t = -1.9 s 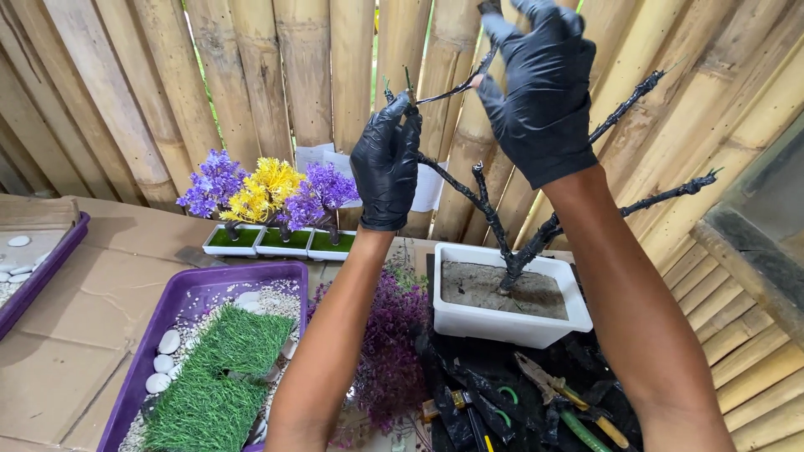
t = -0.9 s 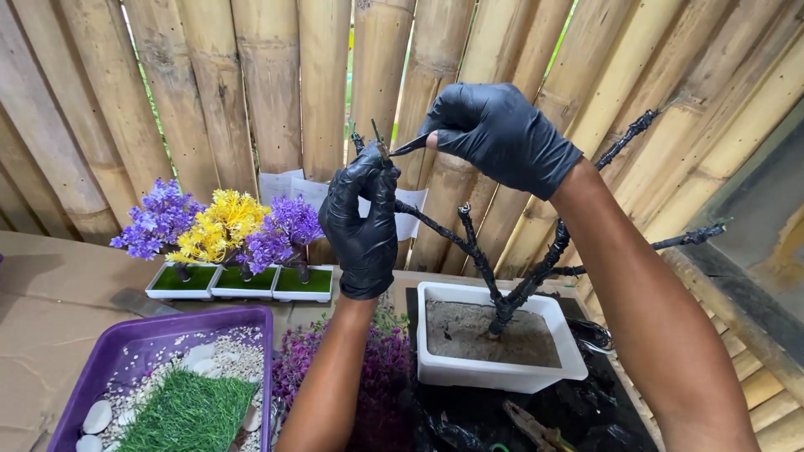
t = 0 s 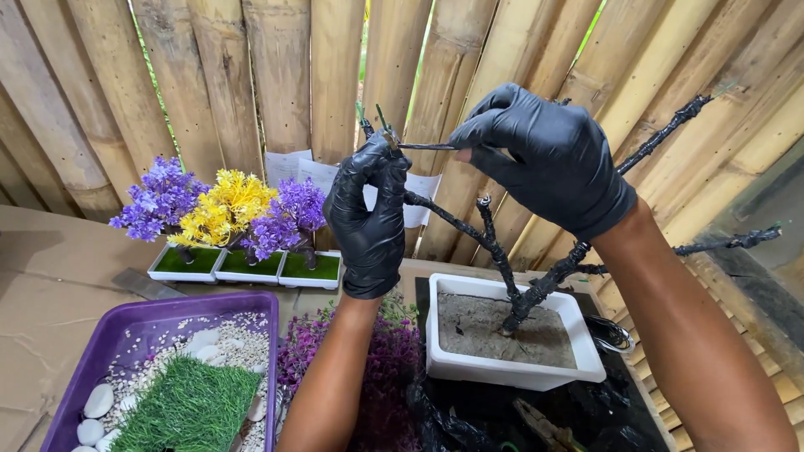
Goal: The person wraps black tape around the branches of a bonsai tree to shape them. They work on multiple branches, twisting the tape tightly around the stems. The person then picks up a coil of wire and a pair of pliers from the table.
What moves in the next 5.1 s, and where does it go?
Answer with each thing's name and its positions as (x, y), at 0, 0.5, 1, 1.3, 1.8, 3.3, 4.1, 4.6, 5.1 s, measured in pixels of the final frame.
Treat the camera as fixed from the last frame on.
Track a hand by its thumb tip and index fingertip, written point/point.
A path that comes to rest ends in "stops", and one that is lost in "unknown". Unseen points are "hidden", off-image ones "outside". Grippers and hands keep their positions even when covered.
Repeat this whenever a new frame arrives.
black tape strip: (430, 147) (421, 140) (386, 186) (383, 187) (324, 223) (409, 150) (371, 173) (353, 233) (360, 234)
left hand: (392, 165)/(385, 151) (390, 166)/(386, 153) (378, 222)/(392, 165) (382, 216)/(400, 179) (338, 167)/(354, 155) (400, 167)/(392, 145) (364, 206)/(380, 171) (375, 179)/(383, 165) (366, 181)/(373, 169)
right hand: (455, 147)/(456, 141) (450, 130)/(463, 133) (371, 223)/(396, 223) (356, 235)/(383, 246) (402, 148)/(387, 133) (402, 145)/(433, 136) (363, 201)/(368, 199) (420, 201)/(418, 199) (389, 168)/(390, 155)

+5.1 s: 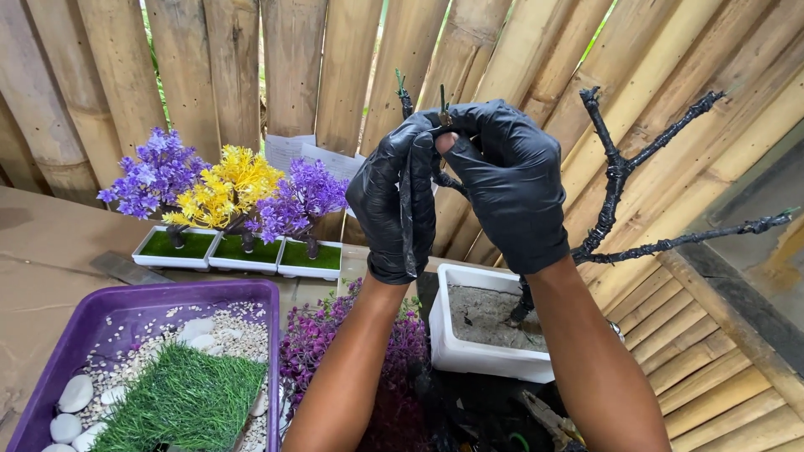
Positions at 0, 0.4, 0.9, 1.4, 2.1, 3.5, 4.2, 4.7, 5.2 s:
black tape strip: (408, 201) (409, 202) (404, 185) (411, 143) (384, 135) (419, 129) (413, 136) (390, 128) (406, 42)
left hand: (422, 144)/(428, 132) (415, 146)/(413, 128) (422, 138)/(415, 133) (404, 130)/(418, 138) (391, 127)/(404, 120) (441, 138)/(420, 111) (431, 106)/(441, 100) (418, 100)/(416, 91) (431, 73)/(434, 58)
right hand: (442, 133)/(445, 120) (435, 133)/(436, 127) (434, 138)/(438, 130) (440, 138)/(443, 117) (423, 119)/(418, 119) (419, 99)/(451, 119) (480, 95)/(476, 73) (442, 112)/(452, 107) (439, 89)/(426, 71)

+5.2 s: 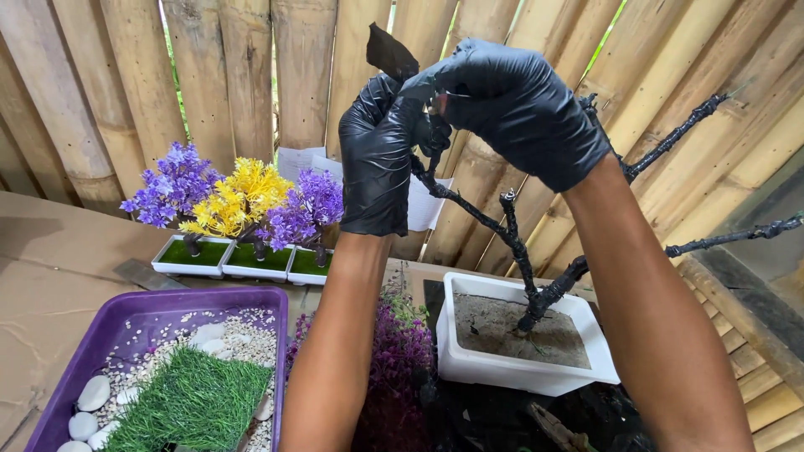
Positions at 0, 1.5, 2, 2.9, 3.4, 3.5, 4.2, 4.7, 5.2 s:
black tape strip: (394, 58) (429, 112) (440, 119) (438, 154) (434, 173) (429, 163) (407, 134) (414, 104) (450, 70)
left hand: (421, 86)/(424, 72) (426, 137)/(419, 118) (427, 139)/(419, 121) (441, 158)/(445, 127) (432, 154)/(444, 137) (431, 142)/(433, 128) (400, 115)/(406, 109) (408, 82)/(409, 87) (444, 122)/(442, 99)
right hand: (427, 101)/(413, 85) (438, 80)/(464, 86) (460, 115)/(473, 110) (455, 161)/(465, 159) (426, 201)/(459, 203) (453, 181)/(472, 179) (448, 119)/(443, 106) (420, 98)/(420, 102) (455, 60)/(461, 76)

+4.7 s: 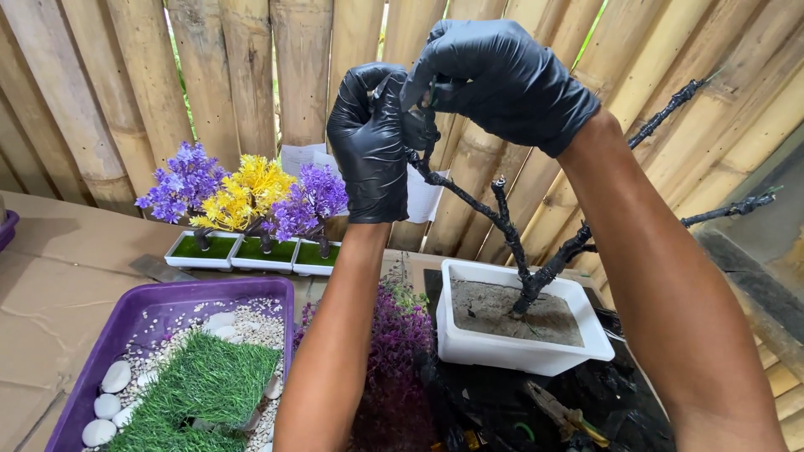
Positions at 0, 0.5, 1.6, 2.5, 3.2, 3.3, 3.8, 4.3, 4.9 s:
black tape strip: (404, 95) (436, 63) (440, 114) (428, 111) (424, 79) (418, 72) (431, 73) (455, 86) (450, 104)
left hand: (399, 75)/(400, 80) (432, 111)/(430, 90) (425, 116)/(425, 97) (435, 105)/(444, 92) (423, 84)/(430, 75) (419, 74)/(432, 80) (435, 73)/(441, 81) (443, 107)/(445, 85) (434, 106)/(431, 86)
right hand: (410, 90)/(409, 93) (440, 55)/(446, 68) (481, 112)/(486, 156) (437, 100)/(457, 107) (446, 106)/(453, 79) (457, 91)/(441, 68) (435, 85)/(444, 76) (451, 87)/(469, 92) (461, 109)/(477, 112)

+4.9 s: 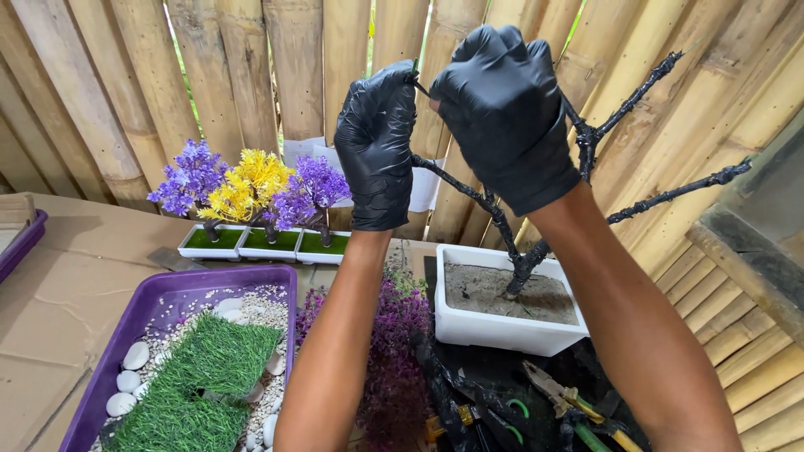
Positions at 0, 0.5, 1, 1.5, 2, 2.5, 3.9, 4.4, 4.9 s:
black tape strip: (422, 88) (409, 106) (408, 106) (399, 91) (392, 96) (396, 94) (398, 102) hidden hidden
left hand: (405, 91)/(401, 72) (409, 106)/(409, 90) (402, 109)/(399, 93) (384, 90)/(390, 91) (390, 88)/(393, 91) (391, 90)/(398, 89) (394, 107)/(402, 103) unknown
right hand: (435, 92)/(449, 94) (427, 110)/(439, 115) (423, 122)/(420, 117) (405, 106)/(407, 85) (403, 83)/(391, 75) (400, 96)/(400, 93) (418, 104)/(417, 115) (530, 356)/(516, 336) (582, 430)/(572, 425)

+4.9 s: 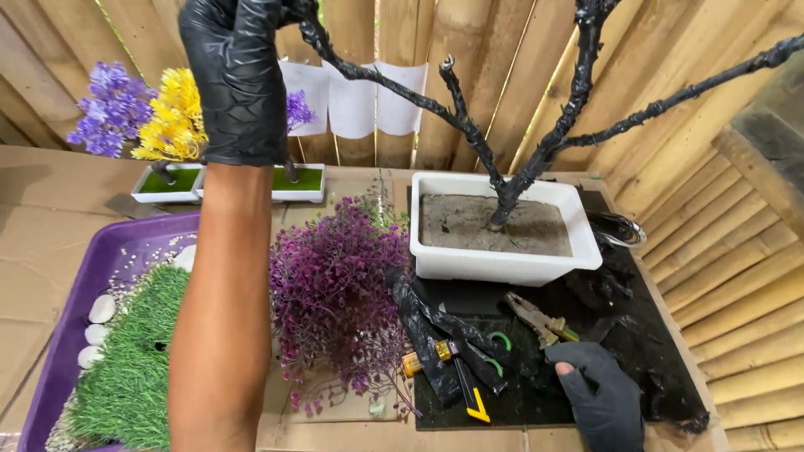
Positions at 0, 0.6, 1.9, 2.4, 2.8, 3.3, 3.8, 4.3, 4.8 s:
coil of wire: (616, 230) (616, 230) (616, 230) (600, 224) (604, 210) (659, 202) (640, 214) (653, 248) (689, 228)
crumpled black plastic scrap: hidden hidden hidden hidden (597, 250) (619, 221) (607, 232) (616, 242) (620, 251)
right hand: (563, 361)/(555, 355) (555, 358)/(550, 350) (605, 371)/(596, 357) (620, 243)/(617, 204) (619, 239)/(633, 203) (682, 245)/(722, 210) (669, 245)/(695, 203) (676, 274)/(717, 245) (711, 262)/(758, 235)

